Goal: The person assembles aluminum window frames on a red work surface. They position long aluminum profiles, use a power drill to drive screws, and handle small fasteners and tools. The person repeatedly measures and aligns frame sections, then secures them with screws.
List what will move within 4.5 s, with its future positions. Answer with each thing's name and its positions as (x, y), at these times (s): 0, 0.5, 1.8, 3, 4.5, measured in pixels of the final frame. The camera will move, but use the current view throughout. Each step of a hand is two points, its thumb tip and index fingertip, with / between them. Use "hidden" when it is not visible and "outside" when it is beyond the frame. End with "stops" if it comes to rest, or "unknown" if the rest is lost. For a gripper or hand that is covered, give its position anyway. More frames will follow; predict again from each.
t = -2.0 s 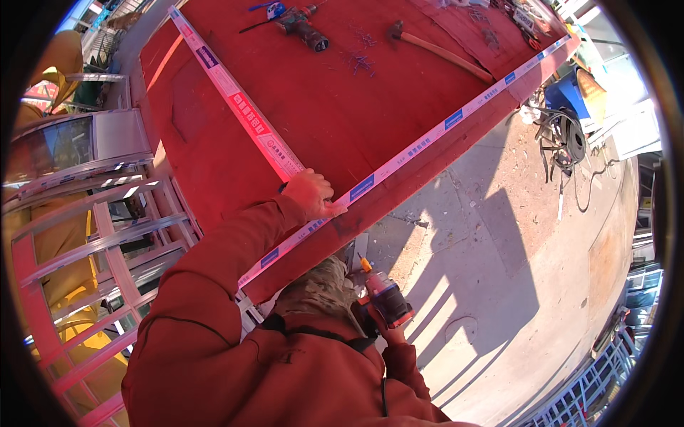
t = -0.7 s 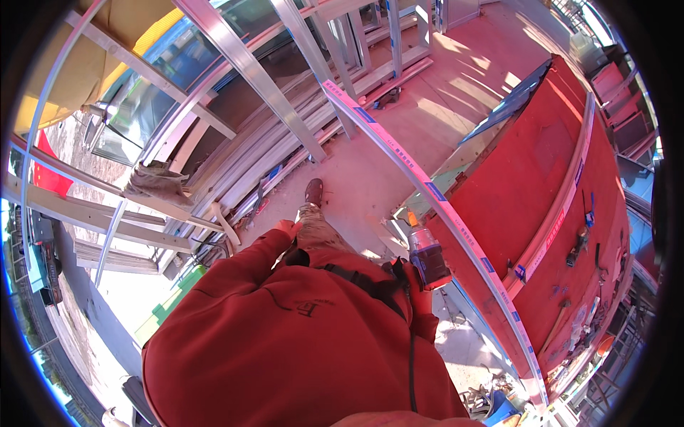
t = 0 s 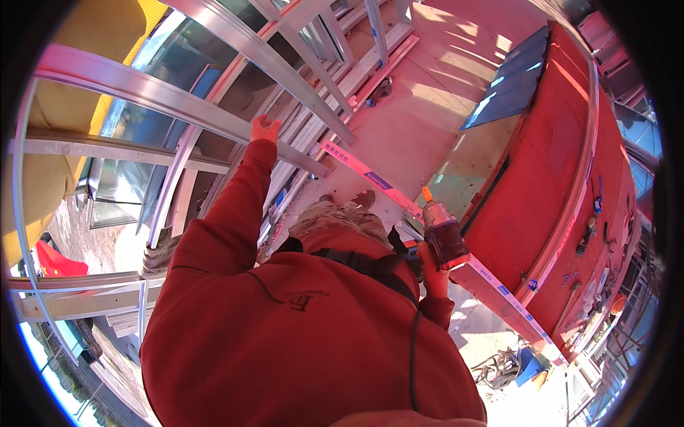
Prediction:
cordless drill with orange bit: (444, 233) (452, 214) (403, 223) (431, 193) (578, 43)
long aluminum profile with blue labels: (192, 109) (224, 46) (606, 85) (625, 84) hidden
left hand: (277, 120)/(265, 116) outside/(166, 7) unknown
right hand: (422, 247)/(422, 252) (428, 221)/(429, 217) (380, 215)/(394, 218) (415, 186)/(408, 197) (574, 45)/(576, 50)

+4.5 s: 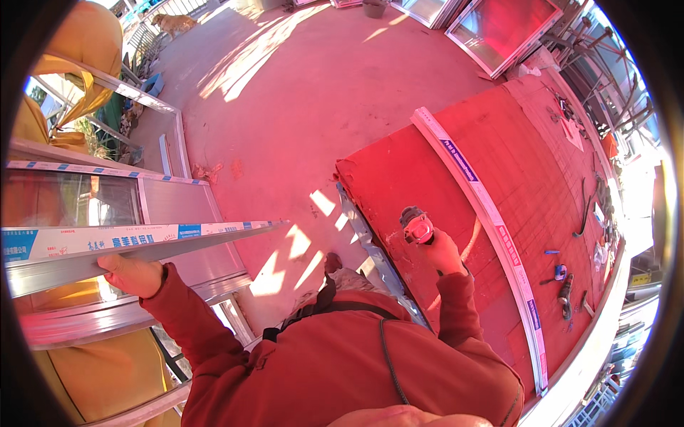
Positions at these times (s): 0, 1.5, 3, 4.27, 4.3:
cordless drill with orange bit: (417, 226) (426, 182) (426, 182) hidden hidden
long aluminum profile with blue labels: (139, 243) outside (511, 130) (559, 108) (559, 108)
left hand: (96, 258)/(97, 238) outside (521, 115)/(520, 120) (469, 43)/(466, 46) (474, 42)/(472, 45)
right hand: (419, 243)/(424, 232) (380, 72)/(402, 79) (458, 114)/(474, 127) (491, 79)/(485, 85) (493, 80)/(486, 85)

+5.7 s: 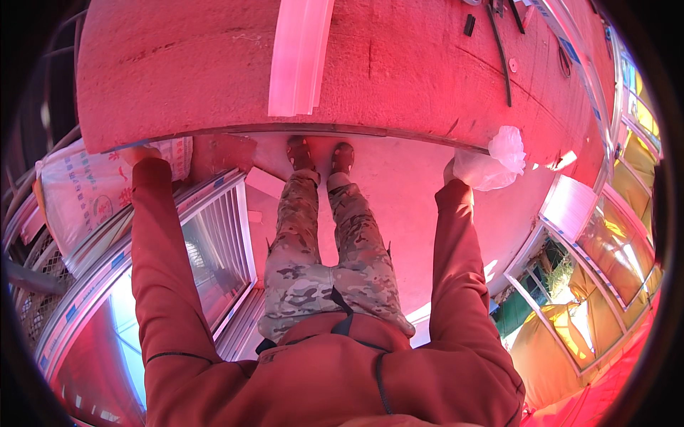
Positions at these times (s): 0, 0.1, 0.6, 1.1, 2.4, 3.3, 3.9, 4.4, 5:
white plastic bag: (494, 162) (495, 163) (500, 163) (498, 162) (489, 172) (498, 164) (537, 124) (497, 119) (504, 224)
gray mesh screen sheet: (315, 129) (319, 133) (329, 140) (331, 126) (334, 139) (316, 126) stops
left hand: (116, 130)/(120, 118) (119, 119)/(122, 108) (131, 131)/(133, 123) (145, 115)/(141, 115) (143, 131)/(136, 133) (85, 185)/(84, 169) (234, 12)/outside (190, 95)/(178, 83) (128, 124)/(128, 116)
right hand: (480, 153)/(475, 145) (481, 147)/(476, 138) (489, 123)/(484, 113) (486, 141)/(482, 129) (481, 167)/(477, 156) (499, 164)/(490, 161) (526, 119)/(526, 117) (497, 138)/(495, 125) (509, 219)/(509, 217)

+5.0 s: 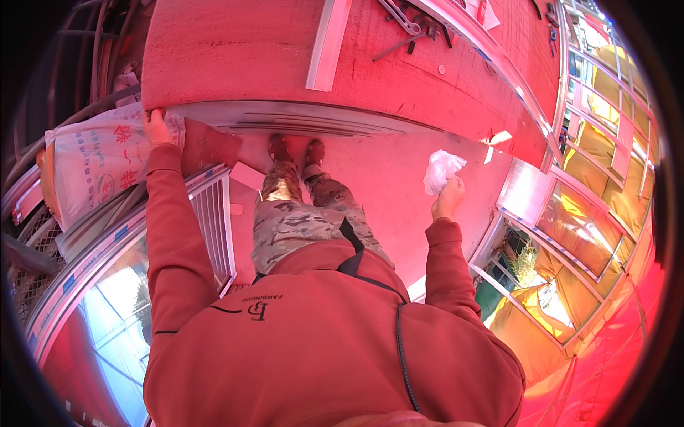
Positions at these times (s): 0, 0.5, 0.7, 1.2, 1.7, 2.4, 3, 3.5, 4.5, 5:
long aluminum profile with blue labels: (486, 48) (486, 48) (486, 48) (486, 48) (486, 48) (471, 14) (539, 149) (585, 250) (613, 281) (627, 273)
white plastic bag: (441, 171) (453, 107) (446, 100) (438, 113) (431, 121) (445, 128) (458, 136) stops
left hand: (155, 105)/(155, 98) (158, 108)/(152, 105) (157, 116)/(151, 115) (156, 126)/(151, 127) (160, 120)/(155, 121) (129, 91)/(111, 93) (311, 80)/(348, 21) (327, 187)/(433, 139) unknown
right hand: (449, 175)/(450, 175) (458, 133)/(456, 131) (441, 131)/(440, 125) (432, 130)/(438, 132) (427, 131)/(432, 125) (452, 18)/(439, 16) (431, 88)/(426, 81) (539, 165)/(535, 145) (570, 328)/(582, 313) unknown

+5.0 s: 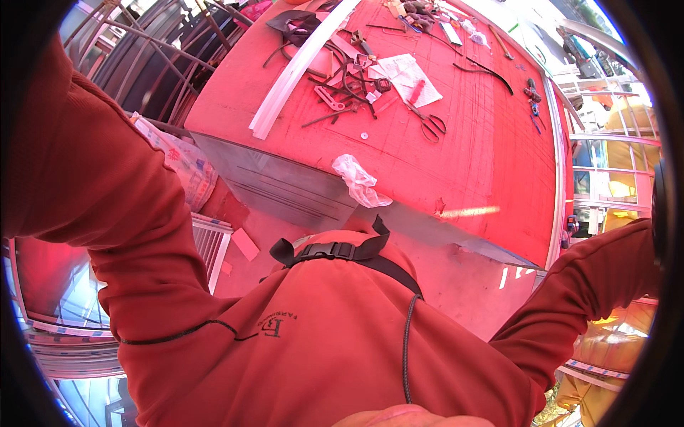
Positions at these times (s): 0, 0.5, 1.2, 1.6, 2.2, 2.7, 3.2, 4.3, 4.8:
long aluminum profile with blue labels: (601, 158) (601, 99) (467, 198) (406, 208) (385, 206) (392, 213) (386, 215) (379, 207) (381, 204)

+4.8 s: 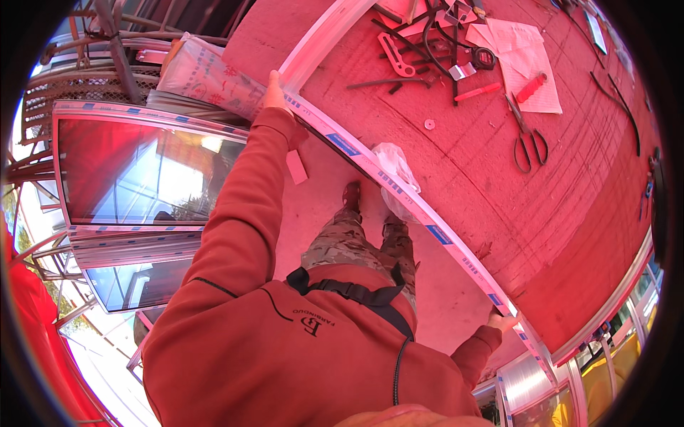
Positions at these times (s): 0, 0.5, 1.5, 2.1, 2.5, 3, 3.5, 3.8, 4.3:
long aluminum profile with blue labels: (423, 213) (428, 215) (489, 264) (529, 313) (538, 336) (535, 349) (539, 346) stops
aluminum crossbar with purple and red labels: (628, 283) (628, 283) (628, 283) (628, 283) (628, 283) (601, 358) (599, 351) (600, 343) (606, 312)
left hand: (270, 71)/(285, 72) (270, 66)/(285, 68) (430, 170)/(438, 153) (502, 277)/(504, 273) (505, 296)/(510, 283) (555, 359)/(560, 359) (551, 357)/(553, 356) (554, 355)/(557, 354) (571, 325)/(569, 320)
right hand: (523, 308)/(518, 299) (521, 309)/(517, 301) (522, 291)/(515, 282) (533, 314)/(526, 302) (550, 347)/(547, 341) (540, 347)/(538, 344) (544, 343)/(542, 340) (544, 344)/(543, 340) (539, 341)/(539, 335)

